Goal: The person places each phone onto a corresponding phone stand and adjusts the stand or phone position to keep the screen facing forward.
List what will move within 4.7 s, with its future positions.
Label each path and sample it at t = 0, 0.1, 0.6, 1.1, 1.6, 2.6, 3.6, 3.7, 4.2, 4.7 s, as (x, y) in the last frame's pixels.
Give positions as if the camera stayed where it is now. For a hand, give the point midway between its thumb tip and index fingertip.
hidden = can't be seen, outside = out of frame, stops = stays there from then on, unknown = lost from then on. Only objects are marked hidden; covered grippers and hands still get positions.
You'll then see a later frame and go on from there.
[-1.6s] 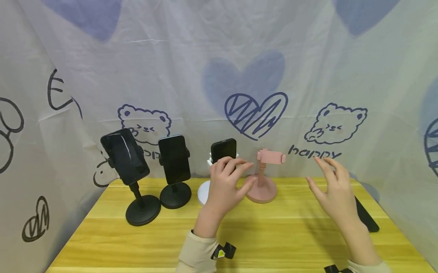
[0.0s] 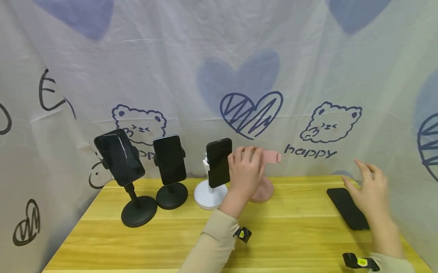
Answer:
right hand: (343, 166) (346, 167) (349, 172) (343, 177) (336, 181) (331, 186) (329, 190) stops

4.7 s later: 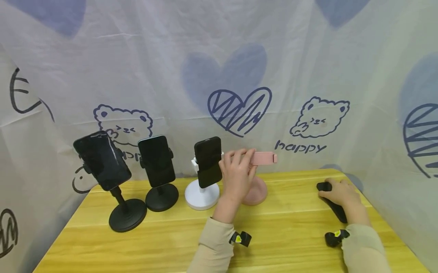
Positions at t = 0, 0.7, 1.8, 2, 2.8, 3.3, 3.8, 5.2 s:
black smartphone: (333, 202) (334, 201) (333, 197) (333, 195) (335, 186) (331, 183) (328, 180) (307, 181)
right hand: (316, 184) (316, 182) (316, 176) (317, 175) (320, 166) (317, 163) (313, 162) (294, 163)

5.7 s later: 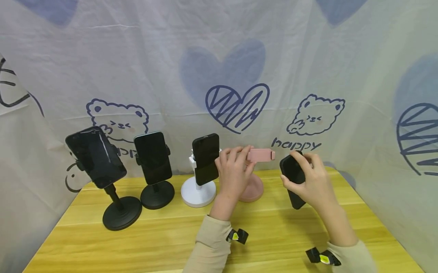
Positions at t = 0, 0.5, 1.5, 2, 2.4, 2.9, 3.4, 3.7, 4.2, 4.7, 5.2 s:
black smartphone: (294, 180) (286, 180) (277, 169) (271, 163) (267, 159) (265, 156) stops
right hand: (282, 163) (274, 164) (266, 153) (261, 146) (258, 141) (256, 139) (254, 136) stops

